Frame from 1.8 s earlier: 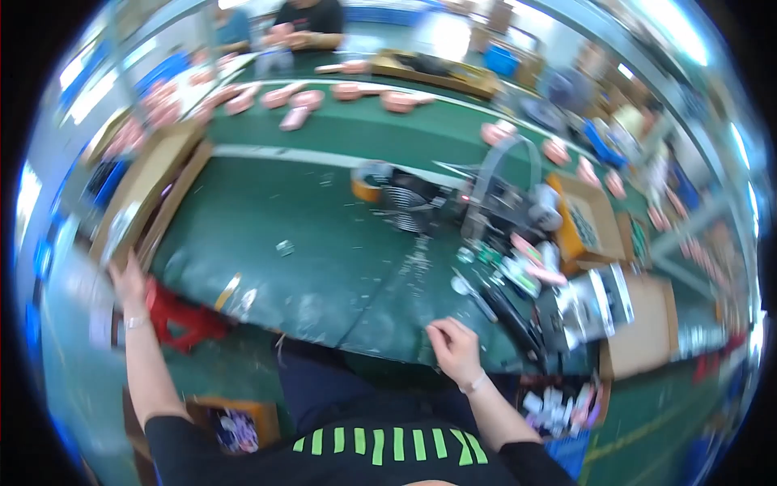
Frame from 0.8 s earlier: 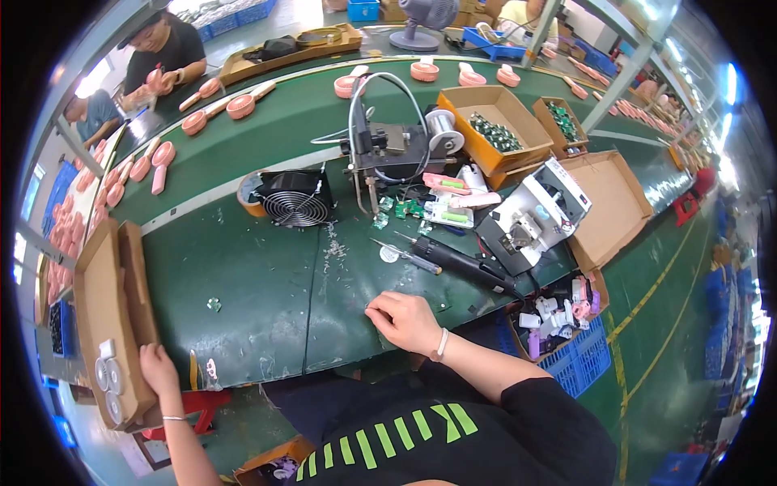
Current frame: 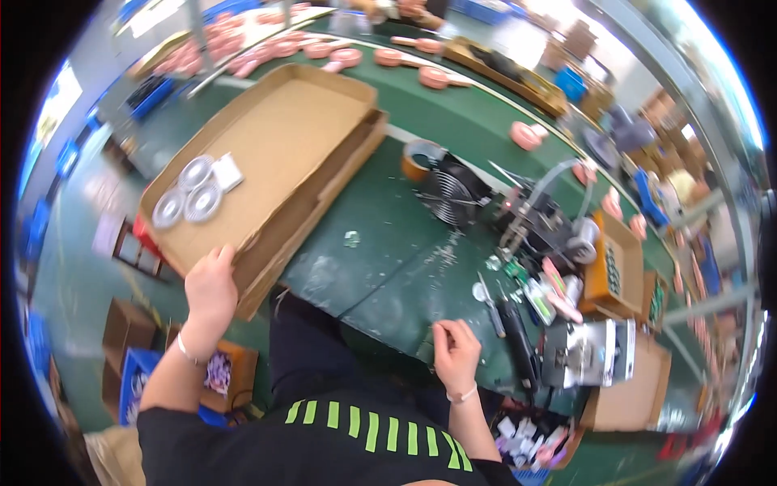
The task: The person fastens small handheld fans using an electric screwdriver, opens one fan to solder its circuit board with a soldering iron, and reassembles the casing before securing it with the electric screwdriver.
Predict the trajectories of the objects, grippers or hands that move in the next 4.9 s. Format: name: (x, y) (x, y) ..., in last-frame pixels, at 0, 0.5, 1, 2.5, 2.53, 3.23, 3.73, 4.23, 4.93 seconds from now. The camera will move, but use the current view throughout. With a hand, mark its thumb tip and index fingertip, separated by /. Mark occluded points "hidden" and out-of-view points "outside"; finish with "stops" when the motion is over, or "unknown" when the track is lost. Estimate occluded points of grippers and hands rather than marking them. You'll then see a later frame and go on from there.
shallow cardboard tray with white discs: (261, 164) (198, 122) (208, 149) stops
pink handheld fan: hidden (228, 184) (234, 179) (429, 320) (430, 320) (420, 297) (396, 302) (408, 321) (426, 337)
black electric screwdriver: (516, 340) (516, 340) (516, 340) (516, 340) (516, 340) (532, 382) (498, 345) (510, 358) (503, 407)
left hand: (226, 269)/(229, 251) (172, 186)/(170, 182) (220, 185)/(212, 168) (436, 357)/(450, 338) (438, 358)/(451, 338) (423, 343)/(426, 308) (399, 351)/(429, 320) (422, 367)/(430, 354) (430, 368)/(438, 367)
right hand: (439, 327)/(439, 327) (438, 328)/(438, 330) (438, 324)/(438, 326) (543, 390)/(519, 378) (541, 389)/(519, 378) (594, 398)/(567, 366) (537, 363)/(464, 322) (539, 384)/(490, 327) (534, 455)/(535, 393)

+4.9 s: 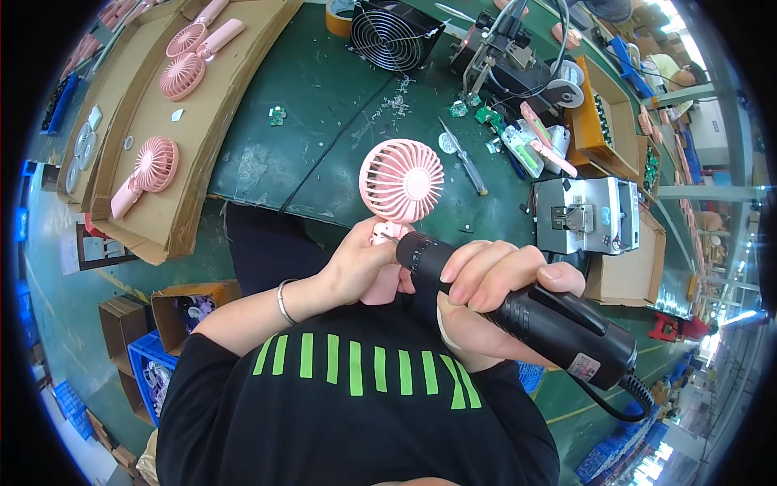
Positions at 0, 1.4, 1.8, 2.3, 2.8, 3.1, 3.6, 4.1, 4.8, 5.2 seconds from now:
pink handheld fan: (396, 207) (394, 211) (399, 213) (408, 224) (412, 224) (384, 190) (378, 156) (334, 97) (370, 102) (313, 50)
black electric screwdriver: (516, 304) (498, 310) (492, 313) (482, 328) (470, 339) (534, 303) (512, 227) (499, 259) (509, 255) (501, 258)
left hand: (405, 245)/(415, 241) (403, 245)/(413, 243) (413, 250)/(420, 254) (421, 258)/(427, 269) (422, 259)/(428, 266) (403, 246)/(413, 212) (387, 213)/(382, 181) (335, 169)/(326, 126) (358, 180)/(348, 133) (304, 120)/(283, 90)
right hand: (560, 366)/(556, 273) (585, 380)/(539, 294) (569, 378)/(529, 324) (501, 369)/(513, 353) (486, 388)/(500, 369) (608, 375)/(597, 295) (564, 281)/(493, 188) (512, 301)/(468, 209) (525, 297)/(474, 208) (519, 292)/(470, 210)

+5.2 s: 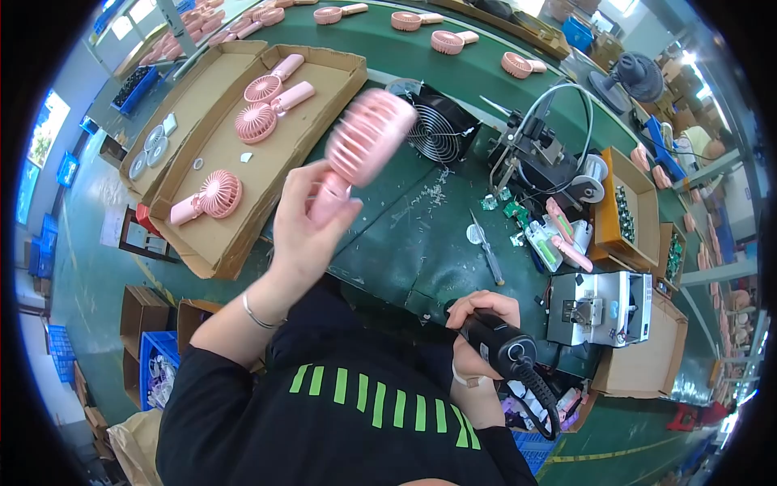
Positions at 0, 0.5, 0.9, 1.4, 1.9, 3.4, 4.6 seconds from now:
pink handheld fan: (358, 152) (345, 27) (327, 27) (327, 27) (327, 27) (327, 27) hidden
pink handheld fan: (271, 83) (271, 83) (271, 83) (255, 78) (331, 218) (387, 250) (401, 277)
black electric screwdriver: (493, 340) (494, 344) (480, 346) (487, 320) (499, 318) (511, 340) (497, 387)
left hand: (350, 199)/(337, 170) (327, 61)/(329, 56) (252, 94)/(246, 111) (270, 71)/(239, 66) (337, 228)/(343, 179) (393, 295)/(402, 276) (424, 323)/(427, 307)
right hand: (500, 370)/(477, 296) (480, 340)/(480, 302) (464, 328)/(465, 305) (525, 347)/(481, 289) (523, 333)/(482, 283) (539, 396)/(511, 295) (521, 416)/(530, 379)

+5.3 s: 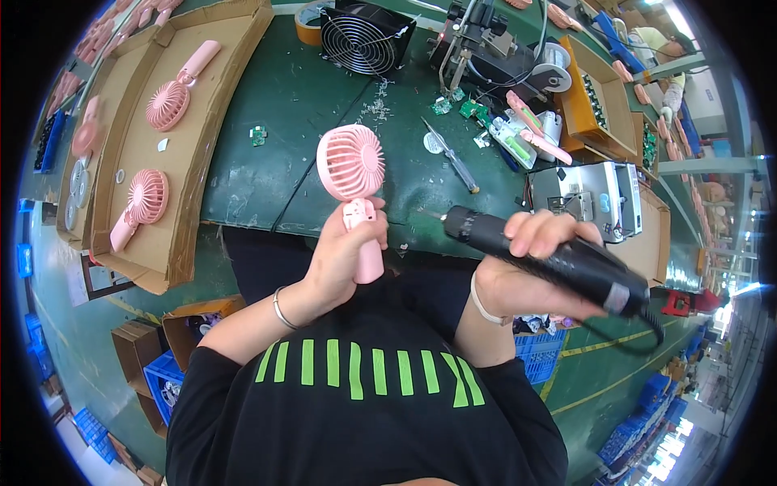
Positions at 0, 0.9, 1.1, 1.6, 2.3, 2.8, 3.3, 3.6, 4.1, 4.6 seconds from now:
pink handheld fan: (356, 191) (366, 193) (358, 196) (365, 193) (367, 190) (351, 187) (360, 176) (336, 168) (306, 155) (311, 159)
black electric screwdriver: (546, 258) (493, 187) stops
pink fan handle cover: hidden (391, 221) (378, 231) (380, 230) (383, 229) (429, 170) (431, 173) (433, 177) (416, 210) (365, 204)
left hand: (382, 224)/(383, 203) (359, 207)/(363, 179) (371, 213)/(363, 185) (382, 214)/(369, 183) (381, 210)/(371, 185) (353, 190)/(364, 177) (370, 205)/(393, 189) (344, 197)/(365, 184) (323, 177)/(338, 157) (330, 194)/(337, 167)
right hand: (605, 331)/(594, 227) (372, 227)/(397, 196) (373, 241)/(390, 208) (378, 238)/(395, 218) (376, 238)/(393, 218) (399, 213)/(413, 172) (384, 208)/(398, 185) (421, 189)/(446, 169) (447, 227)/(410, 192) (375, 239)/(385, 192)

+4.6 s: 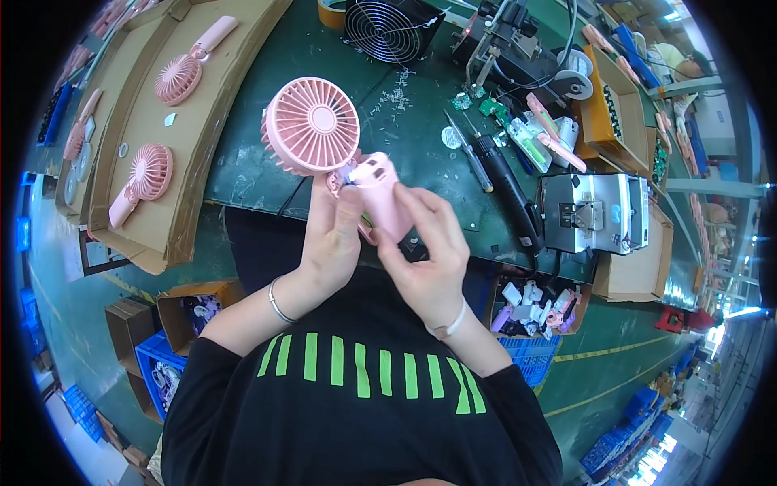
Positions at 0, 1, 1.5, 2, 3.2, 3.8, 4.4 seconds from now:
pink handheld fan: (328, 146) (346, 151) (363, 160) (399, 171) (384, 178) (387, 177) (361, 170)
pink fan handle cover: (381, 197) (367, 201) (376, 228) (419, 233) (403, 240) (404, 238) hidden
left hand: (346, 184)/(353, 156) (371, 190)/(373, 165) (381, 212)/(390, 171) (383, 203)/(417, 173) (393, 231)/(407, 201) (402, 228)/(412, 192) (374, 209)/(404, 180)
right hand: (388, 233)/(403, 186) (382, 241)/(382, 204) (384, 250)/(377, 239) (436, 224)/(386, 239) (390, 256)/(385, 241) (389, 253)/(390, 233) (558, 237)/(517, 221)

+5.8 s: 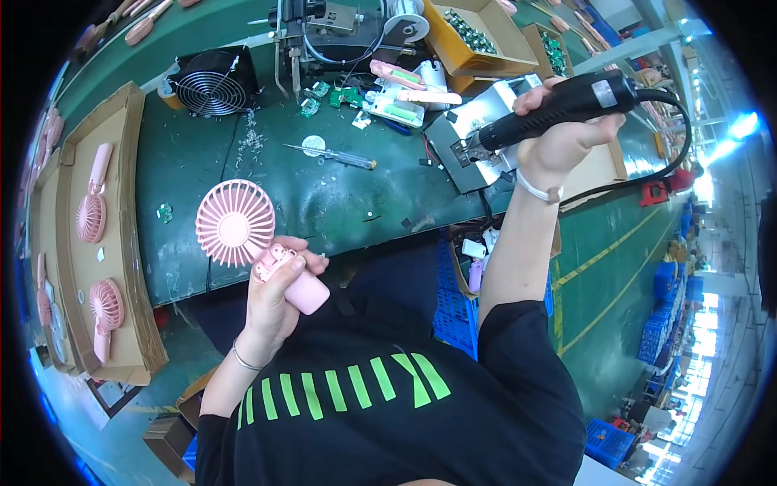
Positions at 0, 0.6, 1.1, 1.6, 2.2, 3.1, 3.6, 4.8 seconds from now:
pink handheld fan: (255, 243) (263, 244) (261, 251) (244, 282) (282, 238) (302, 239) (314, 239) (110, 64)
black electric screwdriver: (552, 113) (422, 321) (405, 354) (386, 396) (557, 117) (410, 275) (419, 294) (431, 233)
left hand: (297, 257)/(300, 240) (303, 258)/(306, 237) (318, 271)/(312, 247) (329, 296)/(333, 278) (316, 258)/(320, 249) (327, 263)/(330, 254) (340, 270)/(339, 264) (105, 178)/(103, 181)
right hand: (625, 117)/(552, 85) (442, 354)/(411, 316) (407, 410)/(381, 384) (455, 469)/(407, 449) (635, 143)/(554, 94) (488, 324)/(378, 249) (458, 347)/(409, 284) (405, 238)/(398, 208)

